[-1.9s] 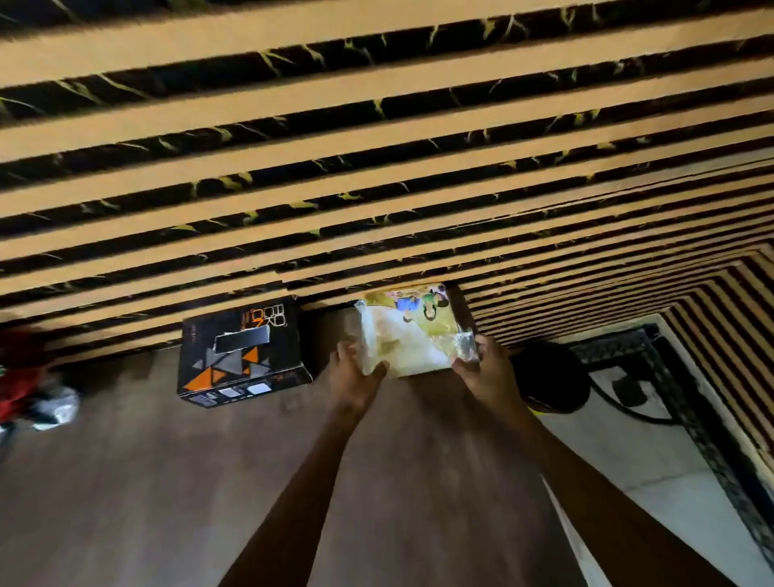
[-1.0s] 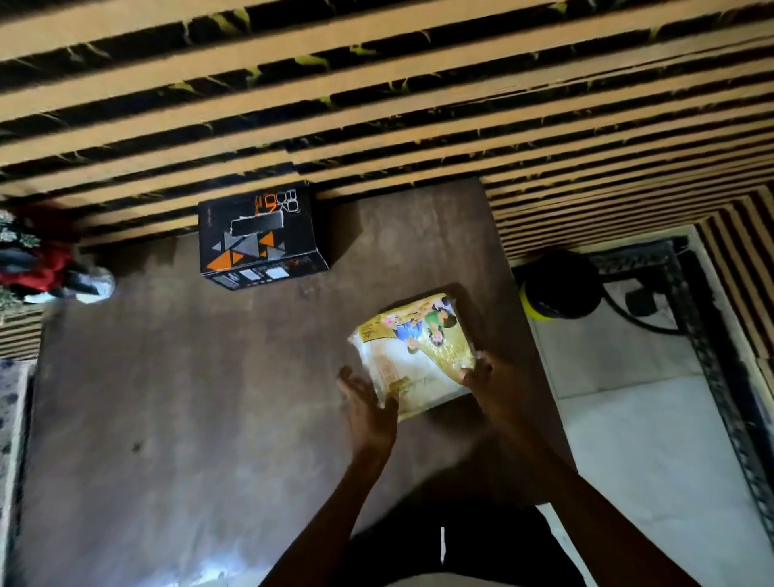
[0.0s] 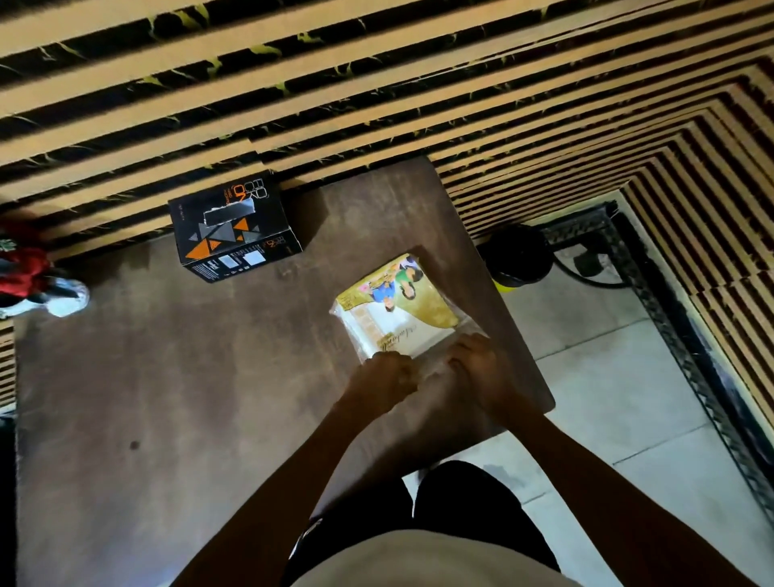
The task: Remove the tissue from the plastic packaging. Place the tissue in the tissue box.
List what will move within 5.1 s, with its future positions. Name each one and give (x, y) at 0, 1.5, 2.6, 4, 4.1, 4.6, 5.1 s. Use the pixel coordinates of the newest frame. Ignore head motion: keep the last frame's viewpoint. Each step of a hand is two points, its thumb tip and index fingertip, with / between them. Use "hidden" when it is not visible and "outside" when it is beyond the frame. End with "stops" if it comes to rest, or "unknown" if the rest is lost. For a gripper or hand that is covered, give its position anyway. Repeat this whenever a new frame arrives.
clear and yellow plastic packaging: (402, 315) (420, 317) (385, 317) (428, 288) stops
stack of white tissues with orange border: (397, 320) (413, 324) (481, 323) (452, 370) stops
black tissue box with orange triangles: (233, 226) (233, 226) (233, 226) (233, 226) (233, 226) (234, 226) (250, 326)
left hand: (413, 384)/(410, 376) (382, 327)/(370, 313) (318, 308)/(321, 311) (346, 307)/(326, 291) (310, 291)/(292, 277) (195, 244)/(186, 244) (206, 364)/(191, 348)
right hand: (452, 368)/(449, 370) (437, 325)/(442, 326) (504, 319)/(512, 296) (423, 297)/(423, 298) (389, 283)/(387, 279) (259, 213)/(282, 199) (302, 346)/(310, 309)

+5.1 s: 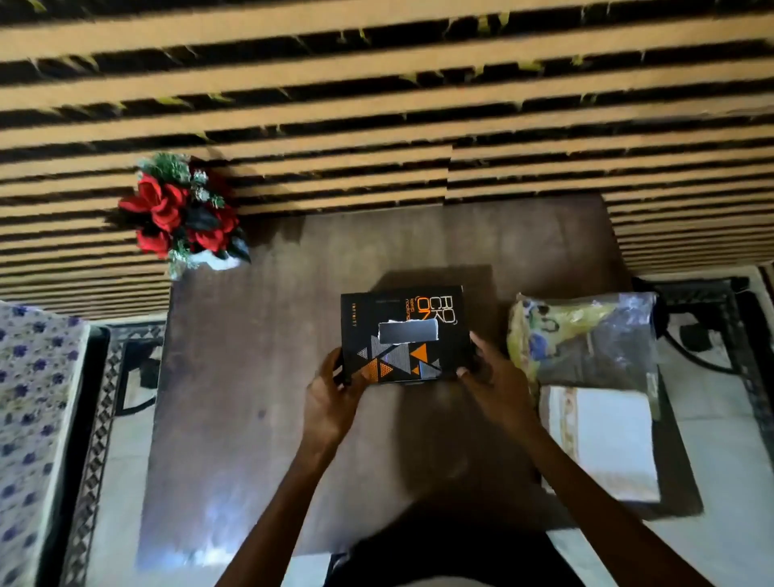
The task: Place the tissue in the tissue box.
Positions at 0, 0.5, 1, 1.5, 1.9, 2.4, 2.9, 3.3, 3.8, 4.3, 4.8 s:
stack of white tissues with orange border: (601, 441) (601, 441) (601, 441) (601, 441) (601, 441) (601, 441) (592, 442) (585, 457) (536, 432) (480, 423) (482, 430)
black tissue box with orange triangles: (404, 334) (401, 404) (399, 403) (398, 404) (400, 402) (388, 400) (389, 413) (394, 417) (387, 417) (369, 415) (372, 418)
left hand: (373, 367)/(353, 344) (435, 452)/(401, 371) (447, 445)/(429, 354) (446, 446)/(428, 355) (447, 448)/(440, 361) (464, 440)/(464, 390) (471, 486)/(472, 377) (467, 485)/(474, 378) (459, 485)/(473, 378) (443, 481)/(452, 381) (449, 438)/(451, 405)
right hand: (459, 372)/(471, 334) (462, 415)/(474, 363) (467, 393)/(455, 348) (464, 395)/(455, 351) (485, 385)/(475, 362) (500, 406)/(512, 372) (614, 454)/(650, 440) (610, 476)/(602, 459) (567, 467)/(555, 449) (515, 434)/(505, 419) (502, 440)/(502, 419)

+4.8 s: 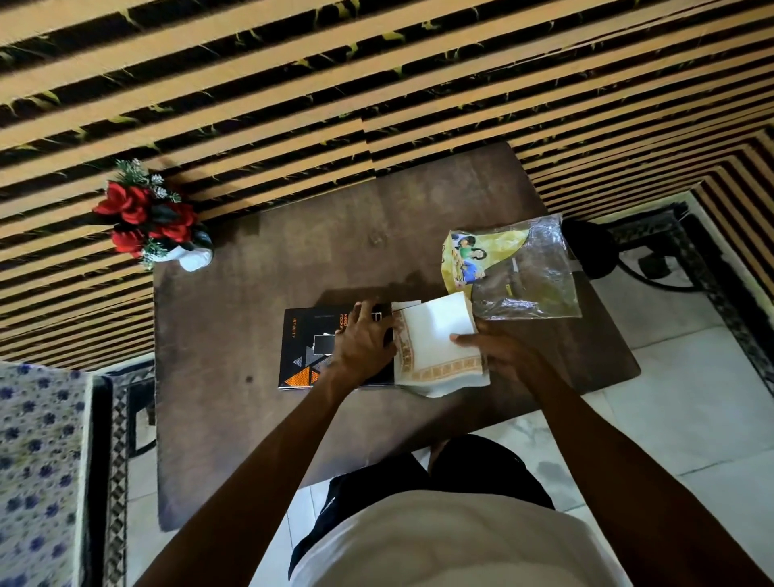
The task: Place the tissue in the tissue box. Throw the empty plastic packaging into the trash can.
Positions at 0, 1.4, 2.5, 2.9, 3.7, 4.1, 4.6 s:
stack of white tissues with orange border: (438, 345) (419, 349) hidden hidden hidden hidden hidden
black tissue box with orange triangles: (336, 346) (335, 347) (336, 348) (339, 351) (339, 345) (330, 307) (315, 204)
left hand: (401, 345)/(401, 321) (391, 385)/(393, 313) (373, 388)/(363, 301) (408, 394)/(409, 315) (305, 324)/(274, 307) (286, 308)/(279, 295) (275, 205)/(269, 193)
right hand: (451, 342)/(453, 333) (424, 344)/(432, 328) (397, 350)/(392, 349) (432, 336)/(437, 340) (390, 334)/(390, 330) (359, 312)/(377, 288) (333, 197)/(349, 187)

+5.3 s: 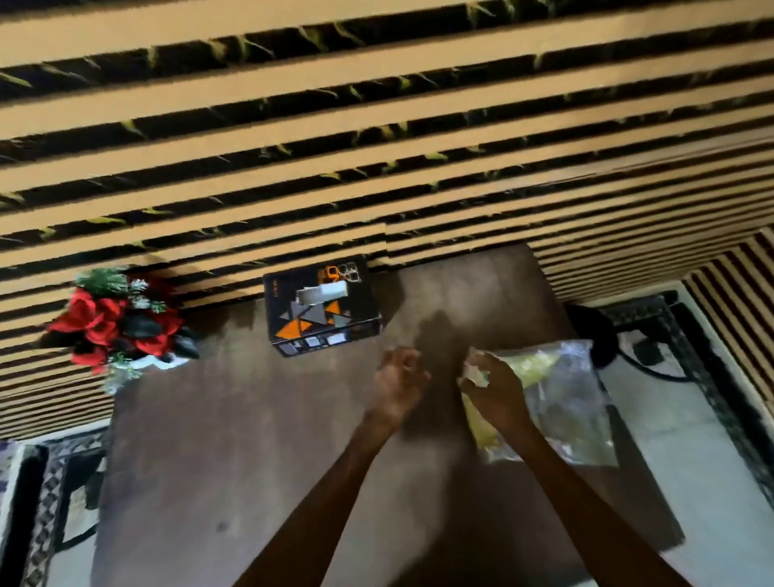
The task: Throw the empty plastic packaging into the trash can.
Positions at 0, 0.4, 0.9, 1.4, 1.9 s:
clear and yellow plastic packaging: (541, 403) (540, 401) (625, 375) (641, 339) (566, 336)
left hand: (423, 375)/(415, 356) (529, 421)/(553, 408) (668, 397)/(637, 362) (674, 336)/(664, 320) (574, 331)/(571, 330)
right hand: (459, 382)/(468, 365) (560, 412)/(580, 380) (688, 388)/(681, 363) (671, 342)/(675, 324) (580, 347)/(572, 337)

